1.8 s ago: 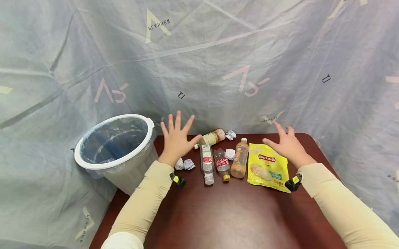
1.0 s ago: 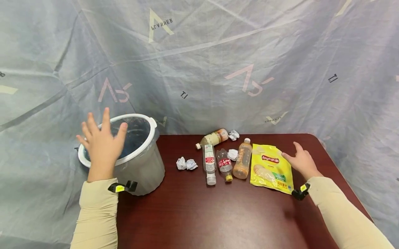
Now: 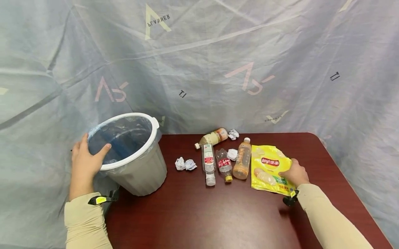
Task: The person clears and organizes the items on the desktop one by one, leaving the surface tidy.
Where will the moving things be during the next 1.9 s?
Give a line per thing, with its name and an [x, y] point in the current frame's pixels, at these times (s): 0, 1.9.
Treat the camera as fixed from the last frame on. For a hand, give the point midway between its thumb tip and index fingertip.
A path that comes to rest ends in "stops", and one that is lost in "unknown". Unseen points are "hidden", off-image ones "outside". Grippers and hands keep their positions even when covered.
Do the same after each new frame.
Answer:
gray trash bin with white rim: [129, 153] [146, 153]
left hand: [95, 138] [117, 133]

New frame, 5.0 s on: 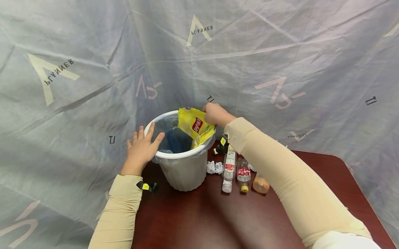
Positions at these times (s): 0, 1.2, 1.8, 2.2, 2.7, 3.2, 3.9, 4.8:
yellow Lay's chip bag: [196, 127] [188, 144] [192, 145] stops
orange drink bottle with white cap: [261, 184] [261, 184] [261, 184] [261, 184] [261, 184] [261, 184] [266, 174] [271, 153]
right hand: [205, 116] [192, 137] [199, 119] [234, 110] [266, 125] [276, 142] [268, 162] [269, 143]

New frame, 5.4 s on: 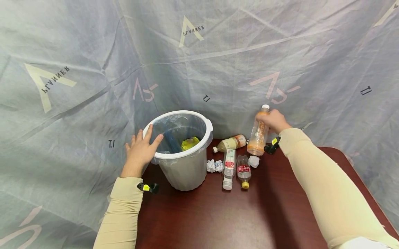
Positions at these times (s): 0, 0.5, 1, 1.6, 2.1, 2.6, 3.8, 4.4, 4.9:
orange drink bottle with white cap: [259, 131] [250, 119] [235, 108] [213, 104] [194, 111] [185, 124] hidden hidden hidden
right hand: [262, 119] [252, 104] [239, 92] [218, 87] [199, 94] [187, 111] [219, 101] [247, 119] [252, 142]

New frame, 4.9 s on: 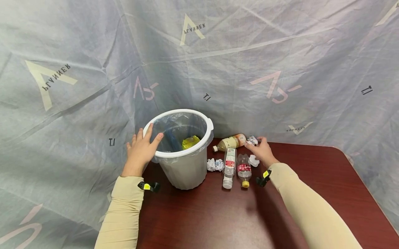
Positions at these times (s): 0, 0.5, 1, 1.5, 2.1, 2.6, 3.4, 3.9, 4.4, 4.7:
cola bottle with red label and yellow cap: [244, 169] [244, 169] [244, 169] [246, 164] [244, 149] [238, 136] [220, 114] [200, 113] [187, 117] [178, 146]
right hand: [252, 141] [249, 157] [247, 165] [249, 160] [247, 144] [242, 131] [223, 108] [201, 106] [187, 110] [189, 105]

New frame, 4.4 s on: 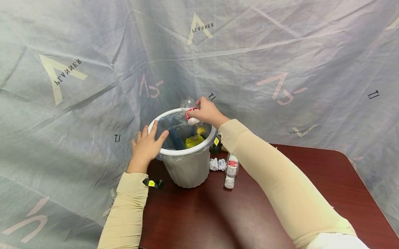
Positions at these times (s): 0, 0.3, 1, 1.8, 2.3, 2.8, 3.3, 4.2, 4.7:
cola bottle with red label and yellow cap: [193, 116] [183, 145] hidden hidden hidden hidden hidden hidden hidden
clear water bottle with red and white label: [232, 168] [232, 168] [232, 168] [232, 168] [232, 168] [233, 168] [235, 167] [241, 148] [241, 134]
right hand: [193, 109] [196, 104] [227, 107] [240, 133] [241, 151] unknown

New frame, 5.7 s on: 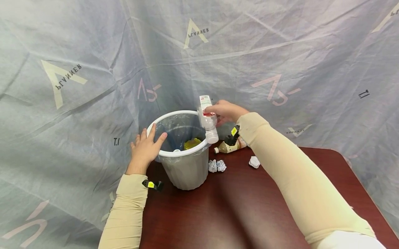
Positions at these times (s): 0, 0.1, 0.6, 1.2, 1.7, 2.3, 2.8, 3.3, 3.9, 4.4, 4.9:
clear water bottle with red and white label: [208, 118] [203, 120] [168, 150] stops
tea bottle with cream and orange label: [231, 146] [231, 146] [231, 146] [231, 146] [231, 146] [231, 146] [234, 146] [234, 150] [236, 140] [239, 128] [237, 114]
right hand: [206, 114] [202, 114] [196, 109] [221, 104] [233, 125] [234, 138] [226, 144] [229, 150] [232, 139] [234, 127] [230, 112]

